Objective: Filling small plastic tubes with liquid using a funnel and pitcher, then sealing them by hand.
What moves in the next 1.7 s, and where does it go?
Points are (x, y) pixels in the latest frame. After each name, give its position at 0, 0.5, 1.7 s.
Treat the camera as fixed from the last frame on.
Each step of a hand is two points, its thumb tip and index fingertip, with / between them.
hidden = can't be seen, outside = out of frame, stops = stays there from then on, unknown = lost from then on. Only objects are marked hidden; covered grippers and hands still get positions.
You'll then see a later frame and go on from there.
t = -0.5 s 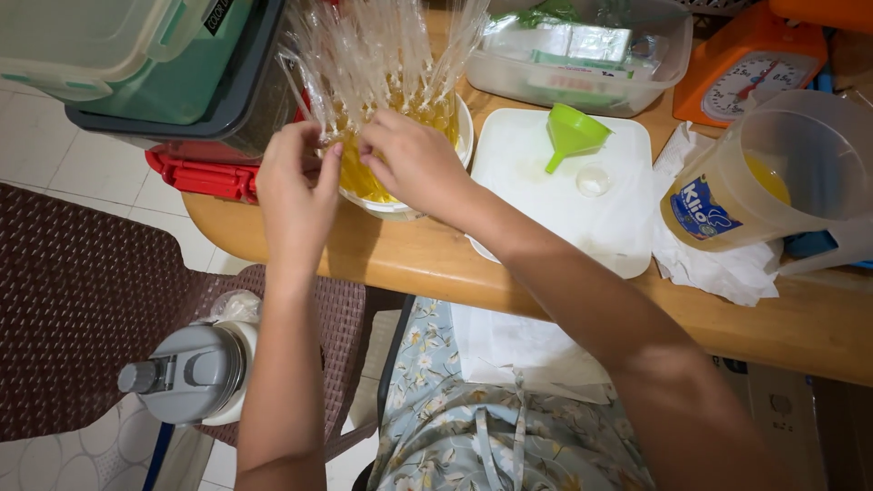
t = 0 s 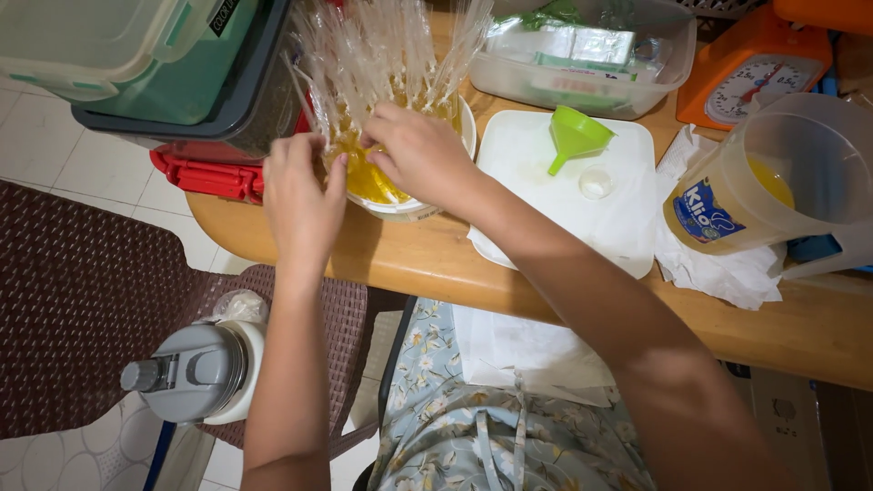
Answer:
left hand: (341, 158)/(321, 145) (352, 120)/(342, 112) (348, 168)/(327, 133)
right hand: (371, 153)/(371, 151) (375, 152)/(369, 147) (390, 174)/(392, 166)

